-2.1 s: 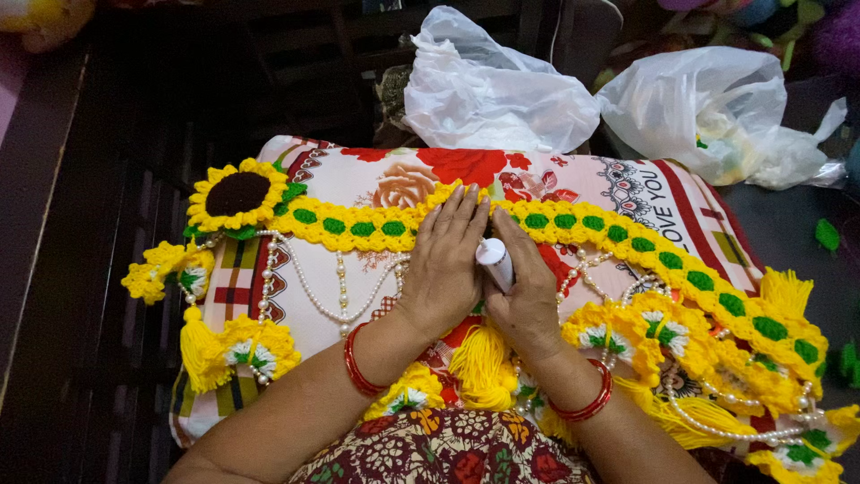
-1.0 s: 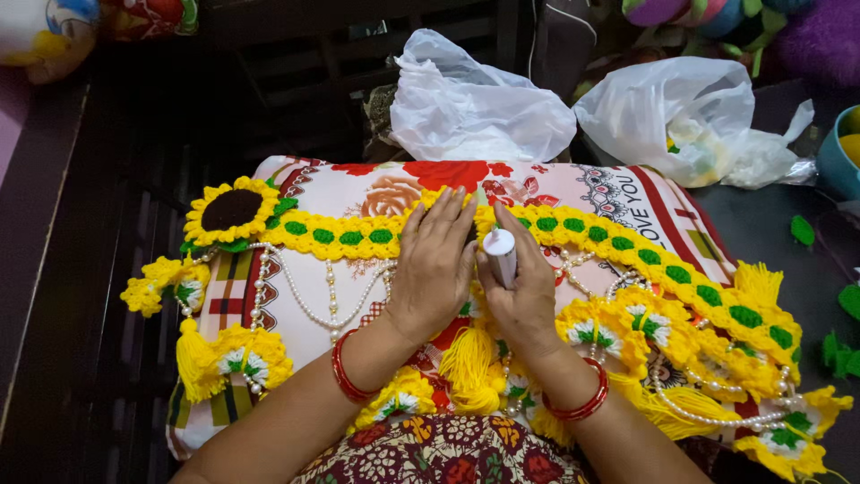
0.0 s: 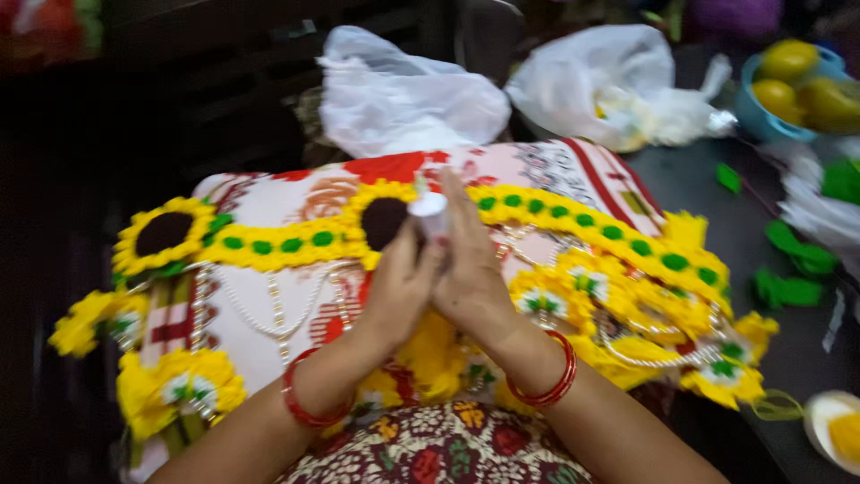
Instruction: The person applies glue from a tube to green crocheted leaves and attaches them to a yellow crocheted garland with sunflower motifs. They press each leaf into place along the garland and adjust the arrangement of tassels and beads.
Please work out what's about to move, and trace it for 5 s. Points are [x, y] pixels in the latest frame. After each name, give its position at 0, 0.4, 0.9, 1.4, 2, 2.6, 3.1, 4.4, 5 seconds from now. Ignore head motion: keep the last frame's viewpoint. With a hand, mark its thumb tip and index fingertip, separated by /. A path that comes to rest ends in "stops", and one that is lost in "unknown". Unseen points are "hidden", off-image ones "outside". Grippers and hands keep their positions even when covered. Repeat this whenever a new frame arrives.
white glue tube: [430, 218] [495, 251] [521, 278] [510, 264] [502, 261] [329, 239] [353, 245] [502, 232] [533, 234]
green crocheted leaves: [787, 289] [787, 289] [744, 284] [814, 299] [784, 288] [533, 237] [463, 257] [458, 263] [445, 245]
left hand: [442, 238]/[439, 214] [489, 227]/[514, 226] [521, 242]/[548, 261] [507, 229]/[538, 244] [501, 223]/[530, 238] [296, 200]/[358, 199] [326, 212]/[381, 223] [445, 256]/[441, 242] [431, 230]/[428, 205]
right hand: [426, 231]/[448, 171] [527, 258]/[534, 202] [721, 286]/[748, 283] [827, 305]/[853, 291] [775, 298]/[793, 289] [534, 251]/[522, 225] [507, 228]/[497, 212] [469, 269]/[491, 240] [494, 250]/[504, 226]

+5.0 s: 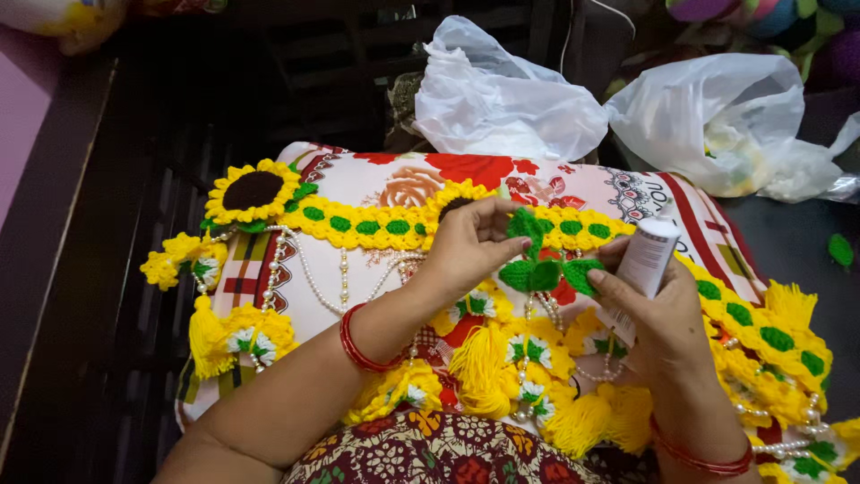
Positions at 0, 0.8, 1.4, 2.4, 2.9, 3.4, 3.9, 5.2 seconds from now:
white glue tube: [642, 272] [632, 260] [635, 243] [587, 230] [586, 230] [597, 223] [582, 226] [562, 196]
green crocheted leaves: [540, 261] [544, 264] [539, 264] [538, 262] [537, 259] [534, 253] [532, 251] [520, 194]
crocheted sunflower: [458, 212] [458, 212] [458, 212] [458, 212] [458, 212] [458, 212] [458, 212] [456, 233]
left hand: [527, 242]/[529, 215] [528, 259]/[536, 237] [520, 254]/[530, 235] [527, 264]/[532, 214] [527, 266]/[530, 214] [523, 268]/[522, 193] [527, 265]/[504, 167] [452, 218]/[470, 205]
right hand: [594, 278]/[608, 255] [582, 270]/[583, 255] [579, 272]/[582, 248] [547, 279]/[562, 224] [544, 278]/[555, 222] [543, 264]/[556, 212] [537, 246]/[546, 237] [526, 192]/[535, 190]

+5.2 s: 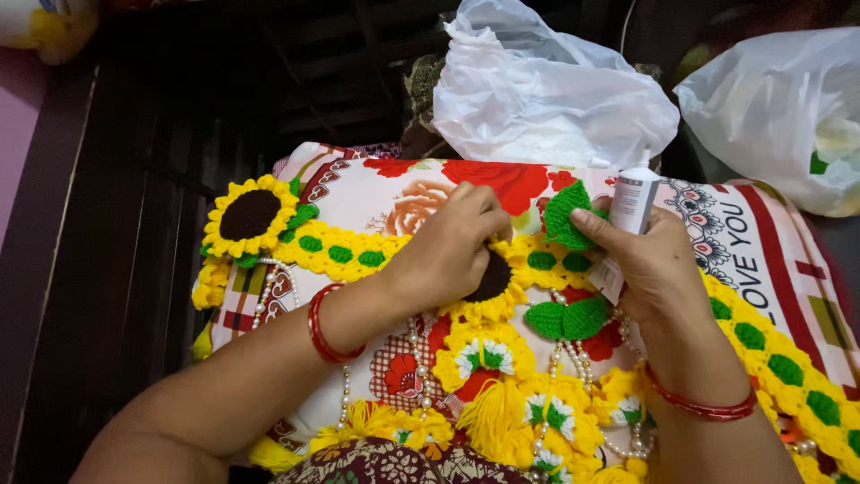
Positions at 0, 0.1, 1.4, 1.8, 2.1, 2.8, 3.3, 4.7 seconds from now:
white glue tube: [626, 222] [623, 219] [549, 198] [523, 193] [516, 194] [559, 203] [536, 198] [513, 189]
green crocheted leaves: [570, 216] [564, 220] [501, 226] [492, 223] [490, 217] [496, 211] [491, 213] [482, 211]
crocheted sunflower: [484, 274] [482, 272] [470, 267] [468, 268] [478, 261] [481, 255] [482, 257] [464, 261]
left hand: [481, 248]/[504, 234] [472, 256]/[495, 239] [467, 271]/[465, 264] [460, 265]/[463, 255] [474, 279]/[494, 238] [481, 275]/[489, 234] [487, 282]/[495, 237] [473, 254]/[455, 207]
right hand: [577, 215]/[590, 208] [572, 218]/[585, 210] [509, 227]/[523, 213] [498, 227]/[508, 208] [492, 226]/[506, 213] [520, 231]/[530, 224] [519, 223]/[523, 212] [499, 222]/[502, 199]

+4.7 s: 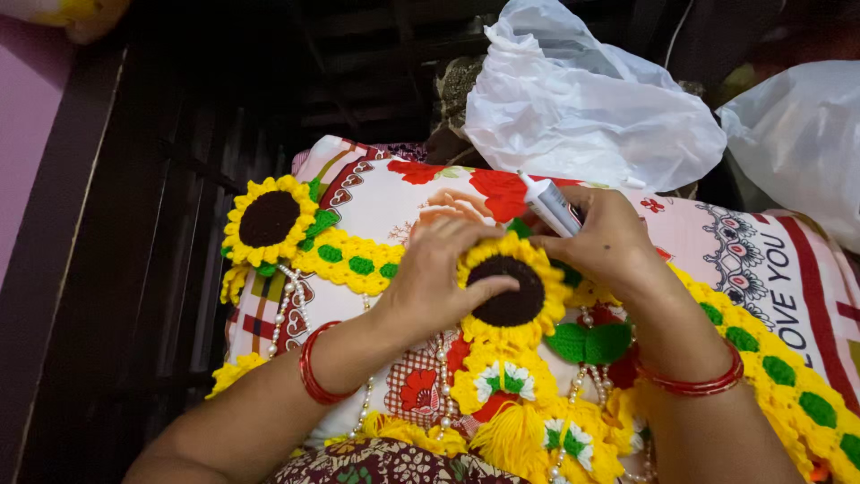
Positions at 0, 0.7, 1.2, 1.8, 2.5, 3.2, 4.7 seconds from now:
white glue tube: [554, 208] [578, 201] [551, 220] [591, 226] [677, 311] [709, 313] [593, 241]
green crocheted leaf: [607, 343] [607, 343] [607, 343] [607, 343] [624, 360] [656, 342] [541, 249]
crocheted sunflower: [505, 290] [524, 298] [515, 292] [511, 292] stops
left hand: [514, 283]/[500, 232] [499, 318]/[504, 304] [514, 298]/[520, 256] [514, 293]/[517, 248] [511, 289]/[517, 243] [506, 291]/[513, 227] [490, 294]/[527, 275]
right hand: [536, 242]/[541, 217] [536, 233]/[542, 211] [536, 252]/[535, 224] [559, 250]/[568, 239] [647, 338]/[645, 312] [673, 350]/[691, 321] [559, 257]/[563, 246]

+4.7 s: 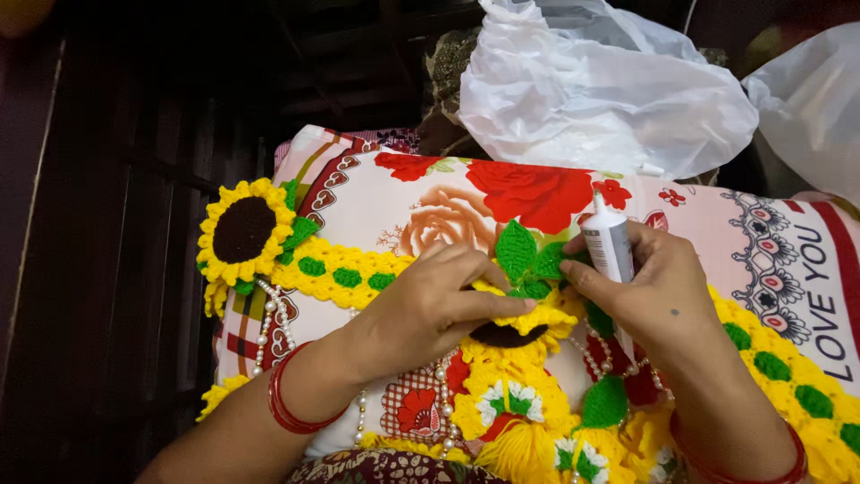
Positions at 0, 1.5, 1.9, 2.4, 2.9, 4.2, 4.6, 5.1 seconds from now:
white glue tube: [609, 251] [652, 266] [663, 306] [618, 294] [608, 293] [679, 238] [632, 279] [592, 283]
green crocheted leaves: [516, 251] [516, 251] [523, 246] [531, 252] [514, 254] [518, 316] stops
green crocheted leaf: [550, 261] [565, 277] [565, 277] [565, 277] [565, 277] hidden hidden hidden
crocheted sunflower: [509, 324] [506, 313] [514, 312] [508, 321] [504, 318] [492, 325] stops
left hand: [492, 322]/[531, 305] [515, 288]/[484, 255] [521, 307]/[479, 254] [519, 314]/[519, 237] [520, 313]/[534, 275] [495, 320]/[515, 307] [484, 318]/[515, 311] [486, 319]/[515, 311]
right hand: [570, 270]/[574, 256] [602, 258]/[609, 250] [598, 317]/[609, 294] [564, 326]/[601, 301] [563, 325]/[579, 294] [704, 243]/[707, 210] [626, 288]/[626, 253] [636, 313]/[592, 255]

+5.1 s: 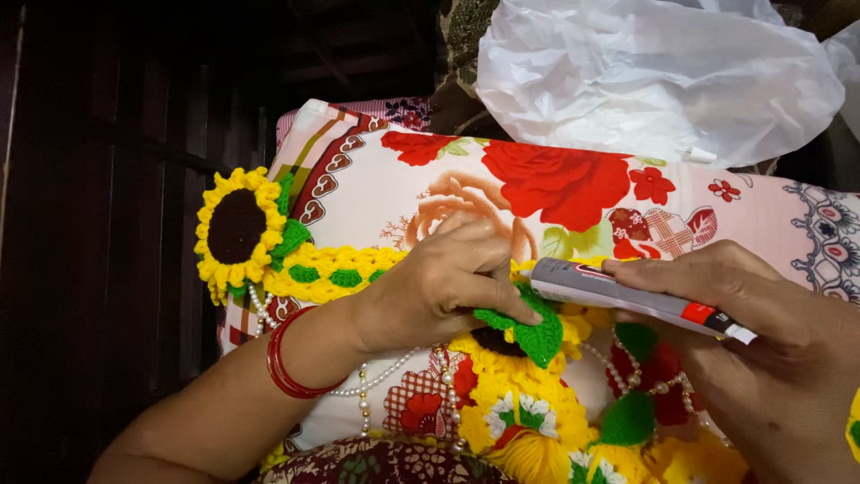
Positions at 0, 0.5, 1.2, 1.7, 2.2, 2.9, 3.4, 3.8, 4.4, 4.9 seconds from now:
white glue tube: [629, 294] [632, 297] [677, 320] [656, 297] [669, 312] [738, 267] [775, 283] [795, 283] outside [749, 276]
green crocheted leaves: [535, 332] [536, 333] [538, 333] [534, 332] [535, 329] [507, 277] [523, 237] [552, 255] [550, 251] [525, 233]
green crocheted leaf: hidden hidden hidden hidden hidden [553, 275] [572, 255] [578, 257] [574, 254] [562, 254]
crocheted sunflower: [501, 339] [501, 339] [503, 340] [499, 338] [499, 337] [512, 325] [521, 317] [521, 322] [518, 321] [508, 322]
left hand: [501, 325]/[534, 323] [503, 328]/[535, 323] [504, 329]/[536, 324] [500, 331]/[528, 324] [502, 327]/[533, 321] [524, 319]/[552, 252] [540, 299]/[550, 186] [541, 304]/[563, 261] [543, 294]/[572, 239] [492, 293]/[530, 269]
right hand: [680, 333]/[632, 263] [682, 337]/[636, 262] [690, 345]/[675, 287] [700, 334]/[651, 267] [703, 339]/[668, 284] [753, 268]/[751, 248] [831, 286]/[856, 229] [850, 281]/outside outside [777, 276]/[771, 251]

